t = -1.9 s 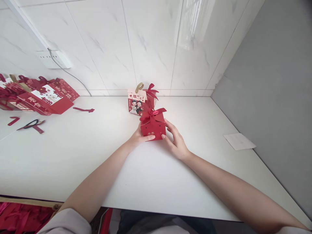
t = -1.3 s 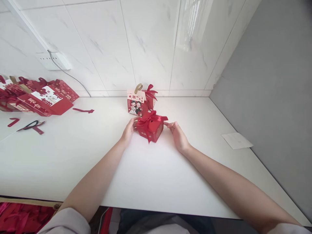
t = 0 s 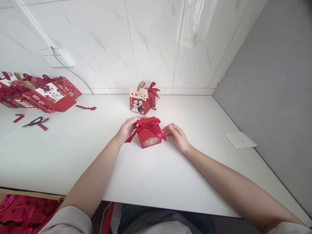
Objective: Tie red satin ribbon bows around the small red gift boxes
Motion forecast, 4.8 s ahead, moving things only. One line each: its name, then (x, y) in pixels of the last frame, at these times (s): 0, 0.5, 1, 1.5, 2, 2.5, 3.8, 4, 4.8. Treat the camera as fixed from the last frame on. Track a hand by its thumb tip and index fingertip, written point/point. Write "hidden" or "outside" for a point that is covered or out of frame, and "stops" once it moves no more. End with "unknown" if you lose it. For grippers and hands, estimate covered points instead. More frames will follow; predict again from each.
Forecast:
red gift box with gold oval emblem and bow: (149, 133) (149, 133) (151, 134) (152, 134) (150, 130) (147, 131) (154, 133) (152, 135) (150, 145)
left hand: (138, 119)/(141, 125) (142, 122)/(136, 128) (140, 123)/(140, 129) (142, 123)/(141, 130) (141, 121)/(146, 123) (146, 123)/(142, 125) (147, 143)/(140, 113) (142, 134)/(143, 124) (142, 142)/(134, 146)
right hand: (170, 126)/(165, 132) (164, 134)/(163, 144) (172, 128)/(169, 141) (143, 166)/(133, 151) (156, 146)/(145, 146) (163, 147)/(147, 148) (173, 127)/(163, 123) (179, 126)/(167, 125) (162, 136)/(159, 144)

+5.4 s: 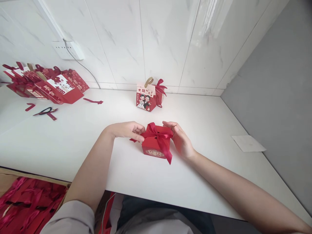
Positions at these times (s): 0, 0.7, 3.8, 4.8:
red gift box with gold oval emblem and bow: (156, 142) (153, 119) outside outside
left hand: (144, 142)/(146, 137) (149, 126)/(149, 107) outside (31, 191)/outside
right hand: (174, 126)/(166, 127) (185, 121)/(174, 118) (180, 131)/(172, 130) (175, 133)/(170, 131)

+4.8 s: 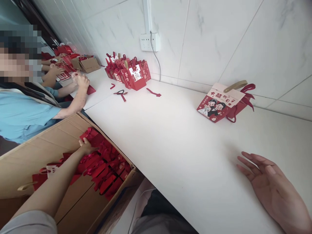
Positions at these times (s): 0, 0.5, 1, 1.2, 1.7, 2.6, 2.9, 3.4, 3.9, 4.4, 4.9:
red gift box with bow and cord handle: (240, 106) (240, 106) (240, 106) (240, 106) (240, 106) (233, 98) (232, 104) (239, 142) (244, 154) (245, 157) (242, 158)
gift box with cartoon couple and gold loop: (218, 104) (218, 104) (218, 104) (218, 104) (220, 100) (203, 95) (202, 95) (208, 94) (227, 96) stops
left hand: (104, 142)/(87, 137) (94, 134)/(90, 134) (111, 106)/(83, 97) (164, 120)/(164, 96) (219, 118)/(197, 98) (203, 109)/(188, 95) (202, 108)/(189, 95) (203, 110)/(200, 103) (235, 146)/(228, 145) (231, 133)/(222, 142) (242, 147)/(220, 145)
right hand: (265, 165)/(255, 158) (259, 165)/(248, 157) (246, 162)/(239, 152) (242, 162)/(237, 152) (234, 147)/(233, 141) (235, 102)/(242, 90) (233, 107)/(241, 97) (248, 167)/(260, 134) (250, 165)/(260, 139) (294, 169)/(267, 180) (245, 178)/(233, 190)

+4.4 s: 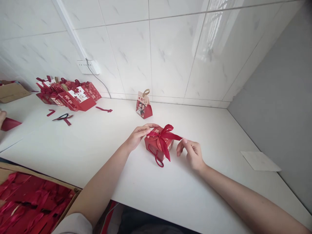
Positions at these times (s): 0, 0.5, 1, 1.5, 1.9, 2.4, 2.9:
red gift box with bow and cord handle: (159, 142) (159, 144) (160, 144) (160, 143) (159, 148) stops
left hand: (151, 130)/(150, 138) (159, 136)/(150, 141) (162, 138)/(158, 143) (162, 139)/(157, 143) (156, 133)/(154, 135) (157, 141)/(156, 140) (156, 140)/(155, 139)
right hand: (181, 139)/(177, 153) (162, 157)/(162, 170) (160, 161)/(158, 172) (159, 167)/(161, 179) (183, 140)/(179, 160) (172, 147)/(170, 156) (175, 146)/(173, 158)

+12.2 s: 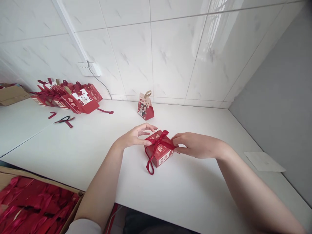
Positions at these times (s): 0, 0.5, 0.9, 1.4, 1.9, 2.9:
left hand: (152, 144)/(153, 136) (154, 144)/(149, 145) (156, 134)/(156, 138) (165, 143)/(158, 142) (163, 136)/(155, 141) (160, 134)/(156, 135)
right hand: (175, 149)/(178, 155) (179, 152)/(170, 150) (218, 148)/(215, 101) (176, 153)/(193, 158) (185, 147)/(195, 147) (171, 140)/(174, 145)

